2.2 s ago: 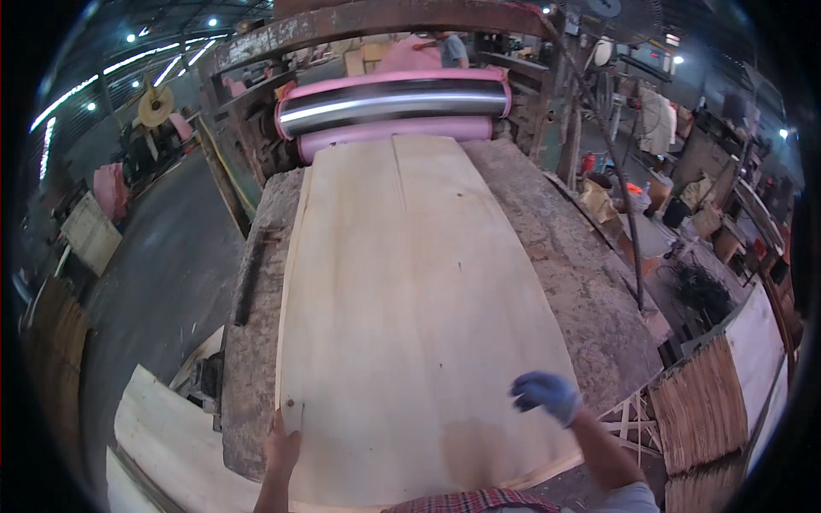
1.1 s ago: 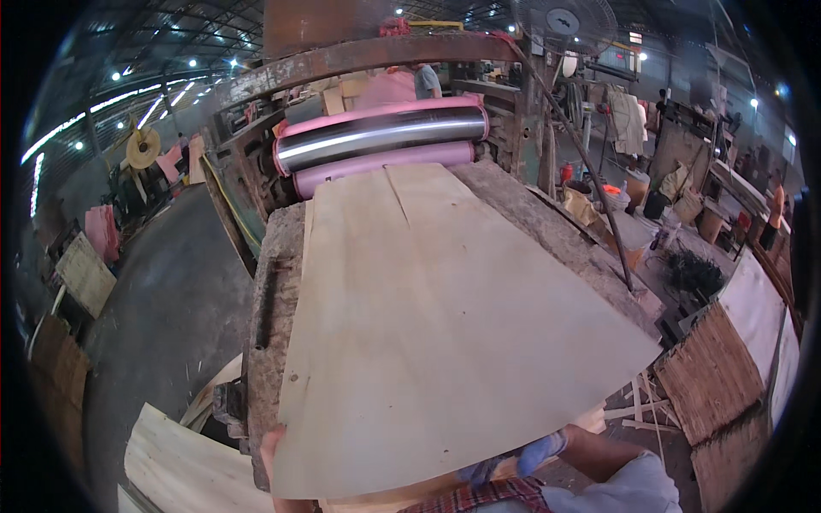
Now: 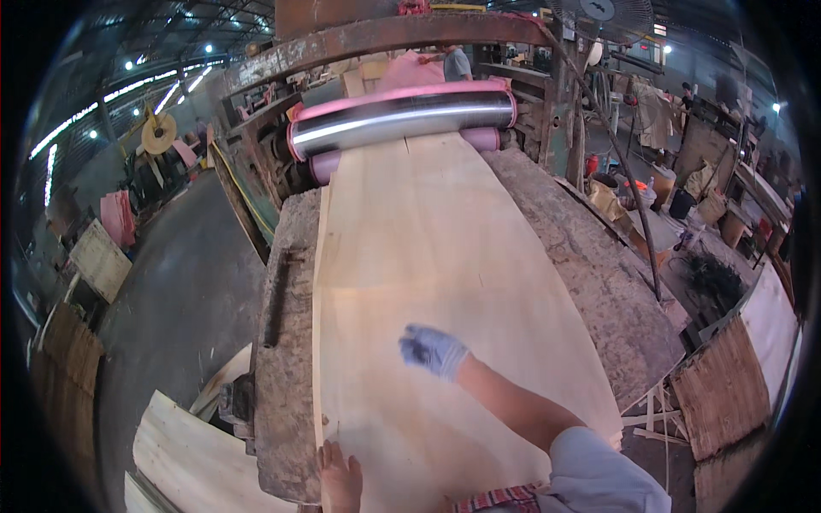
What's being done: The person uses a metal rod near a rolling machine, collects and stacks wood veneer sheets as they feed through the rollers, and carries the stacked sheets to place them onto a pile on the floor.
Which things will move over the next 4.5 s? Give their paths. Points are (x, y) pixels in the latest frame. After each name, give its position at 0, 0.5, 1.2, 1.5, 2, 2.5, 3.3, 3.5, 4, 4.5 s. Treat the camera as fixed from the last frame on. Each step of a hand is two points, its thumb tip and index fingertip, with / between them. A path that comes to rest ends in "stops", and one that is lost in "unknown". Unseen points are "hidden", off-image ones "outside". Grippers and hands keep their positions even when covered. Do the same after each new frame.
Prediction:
pale veneer sheet with small knots: (475, 340) (449, 325) (420, 346) (411, 361) (416, 391) (471, 501) (440, 198) (423, 176) (423, 176) hidden
pale veneer sheet with small knots: hidden hidden hidden hidden hidden outside outside outside (452, 333) (440, 280)
left hand: (352, 460)/(337, 444) (324, 454)/(323, 437) (328, 461)/(335, 449) (318, 462)/(333, 443) (308, 465)/(320, 452) (317, 438)/(310, 422) (371, 446)/(353, 428) (354, 457)/(331, 440) (326, 445)/(325, 424) (276, 424)/(310, 413)
right hand: (417, 331)/(409, 329) outside outside outside outside/(451, 512) outside (429, 304)/(425, 304) (420, 392)/(410, 392) outside (475, 394)/(460, 405)

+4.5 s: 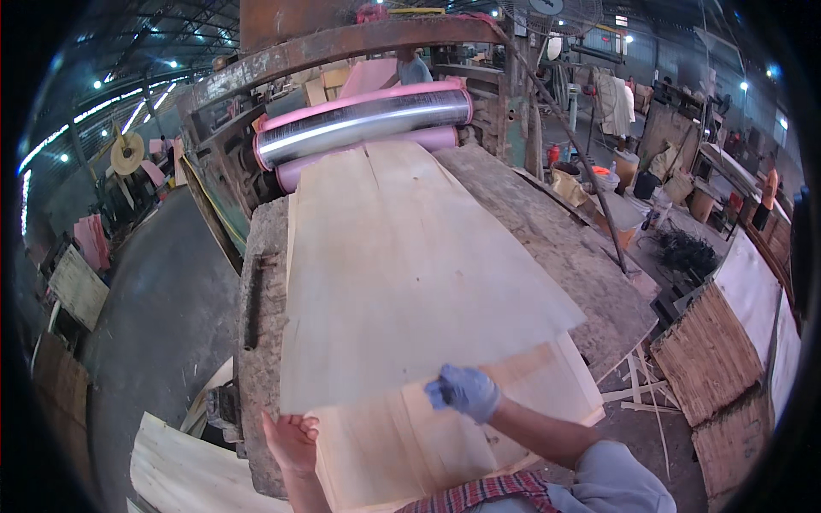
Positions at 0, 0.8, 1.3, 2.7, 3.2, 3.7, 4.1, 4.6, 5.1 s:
pale veneer sheet with small knots: (400, 256) (375, 165) hidden hidden hidden hidden hidden hidden hidden
streaked veneer sheet with dark spots: (410, 442) (410, 442) (400, 312) (368, 157) hidden hidden hidden hidden hidden
veneer sheet with broad tan stripe: hidden hidden hidden (412, 309) (398, 312) (402, 205) (376, 173) (376, 173) hidden
striped veneer sheet with long crack: hidden hidden hidden hidden hidden (421, 383) (421, 383) (417, 307) (408, 299)
left hand: (261, 412)/(293, 400) (331, 443)/(325, 433) (279, 417)/(287, 405) (320, 438)/(310, 425) (266, 415)/(287, 400) (327, 416)/(348, 410) (349, 442)/(343, 434) (327, 436)/(323, 427) (294, 428)/(302, 407)
right hand: (448, 367)/(435, 380) (439, 450)/(424, 452) (459, 497)/(438, 498) (444, 474)/(430, 474) (464, 485)/(440, 490) (421, 290)/(415, 293) (444, 432)/(431, 435) (441, 504)/(423, 501) (456, 465)/(433, 470)

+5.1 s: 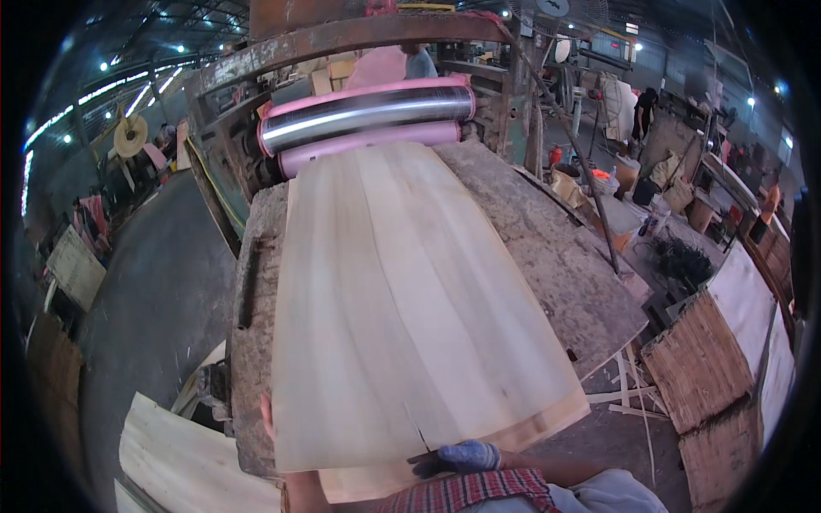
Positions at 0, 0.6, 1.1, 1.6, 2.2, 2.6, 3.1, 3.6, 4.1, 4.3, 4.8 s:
striped veneer sheet with long crack: (398, 282) (400, 267) (401, 269) (402, 268) (400, 265) (395, 271) (406, 297) (361, 270) stops
left hand: (282, 403)/(290, 384) (392, 431)/(388, 420) (399, 431)/(393, 417) (398, 431)/(392, 415) (394, 432)/(387, 418) (396, 439)/(389, 426) (409, 486)/(407, 467) (488, 425)/(488, 406) (563, 360)/(561, 343) (563, 370)/(560, 353) (594, 335)/(594, 315)
right hand: (438, 449)/(415, 453) (415, 424)/(406, 429) (416, 423)/(409, 427) (413, 423)/(406, 426) (413, 423)/(405, 428) (409, 422)/(401, 429) (411, 456)/(401, 468) (524, 461)/(509, 460) (667, 384)/(657, 383) (665, 346)/(655, 346) (611, 261)/(604, 261)

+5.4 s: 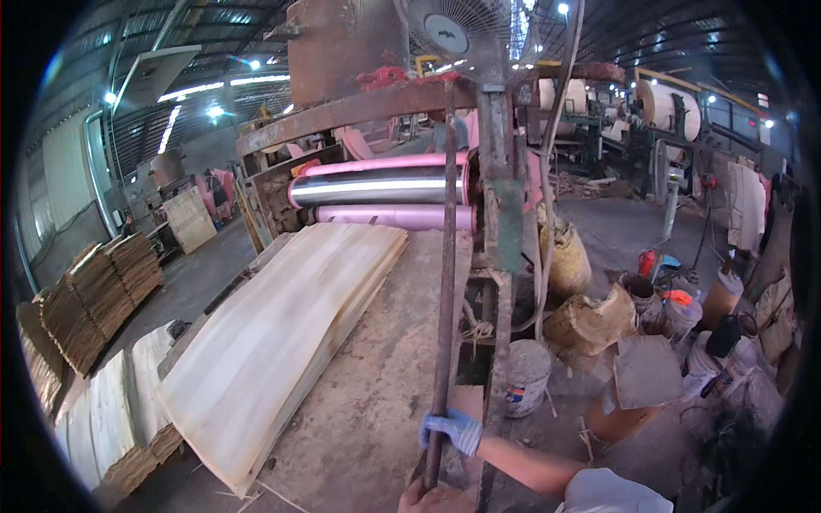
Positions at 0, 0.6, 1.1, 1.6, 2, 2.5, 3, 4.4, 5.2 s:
long metal rod: (446, 289) (467, 234) (425, 224) (389, 221) (389, 210) (395, 183) (411, 172) stops
left hand: (430, 489)/(428, 480) (499, 438)/(496, 435) (510, 383)/(501, 375) unknown
right hand: (428, 421)/(427, 427) (471, 281)/(472, 286) (429, 236)/(434, 242) (393, 202)/(398, 211) (383, 203)/(388, 212) (394, 155)/(394, 163) (415, 138)/(413, 144) (414, 142)/(412, 148) (412, 144)/(410, 151)

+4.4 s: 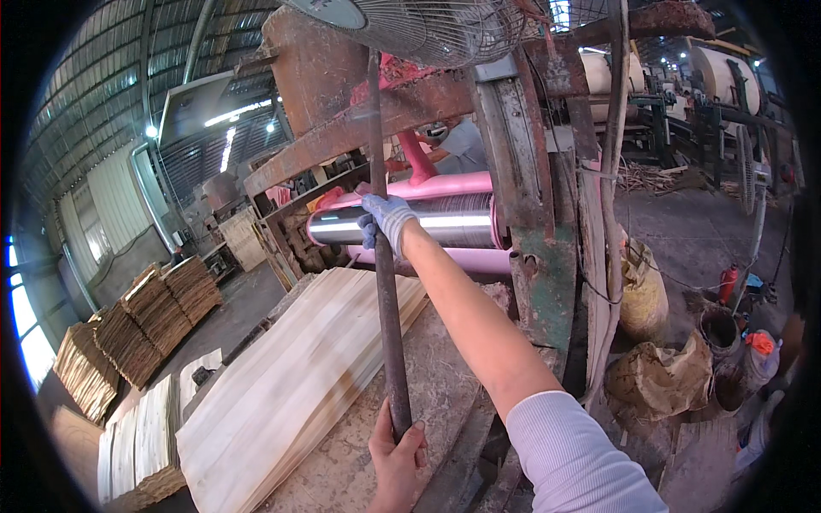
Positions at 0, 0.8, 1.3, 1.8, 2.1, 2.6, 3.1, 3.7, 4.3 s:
long metal rod: (382, 237) (374, 242) (370, 244) (365, 251) (356, 271) (331, 316) (314, 337) (325, 342) (398, 430)
left hand: (421, 424)/(397, 399) (415, 436)/(393, 407) (412, 443)/(390, 415) (410, 459)/(390, 427) (411, 481)/(391, 450) outside/(374, 496) outside outside outside
right hand: (364, 197)/(365, 207) (356, 205)/(359, 214) (353, 211)/(355, 218) (346, 221)/(349, 228) (338, 240)/(342, 246) (323, 286)/(331, 293) unknown

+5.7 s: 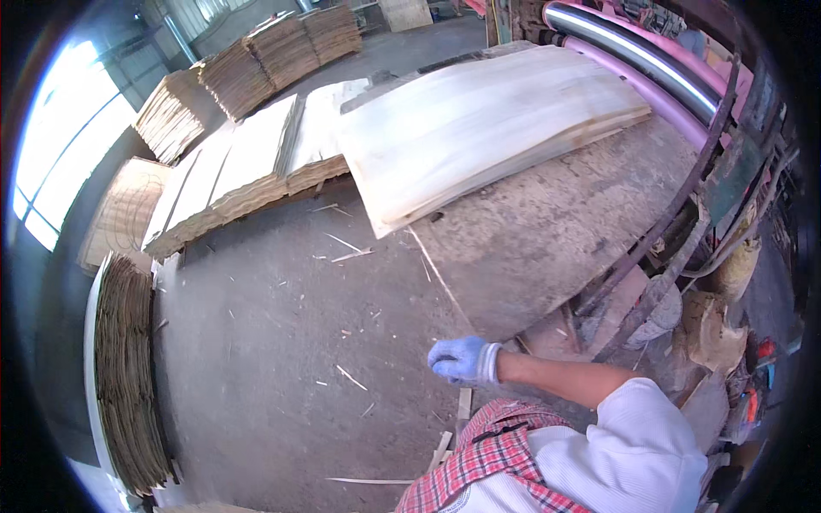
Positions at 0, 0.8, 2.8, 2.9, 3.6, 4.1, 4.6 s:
striped veneer sheet with long crack: (488, 122) (488, 122) (455, 102) (453, 101) (432, 72) (468, 60) (502, 30)
left hand: outside (226, 207)/(229, 182) (353, 123)/(358, 121) (353, 123)/(358, 122) (352, 75)/(363, 75) (370, 70)/(379, 74) (375, 114)/(382, 108)
right hand: (437, 367)/(434, 366) (297, 222)/(298, 223) (339, 137)/(347, 141) (340, 138)/(347, 141) (358, 121)/(356, 124) (414, 123)/(409, 124) (419, 111)/(423, 113)

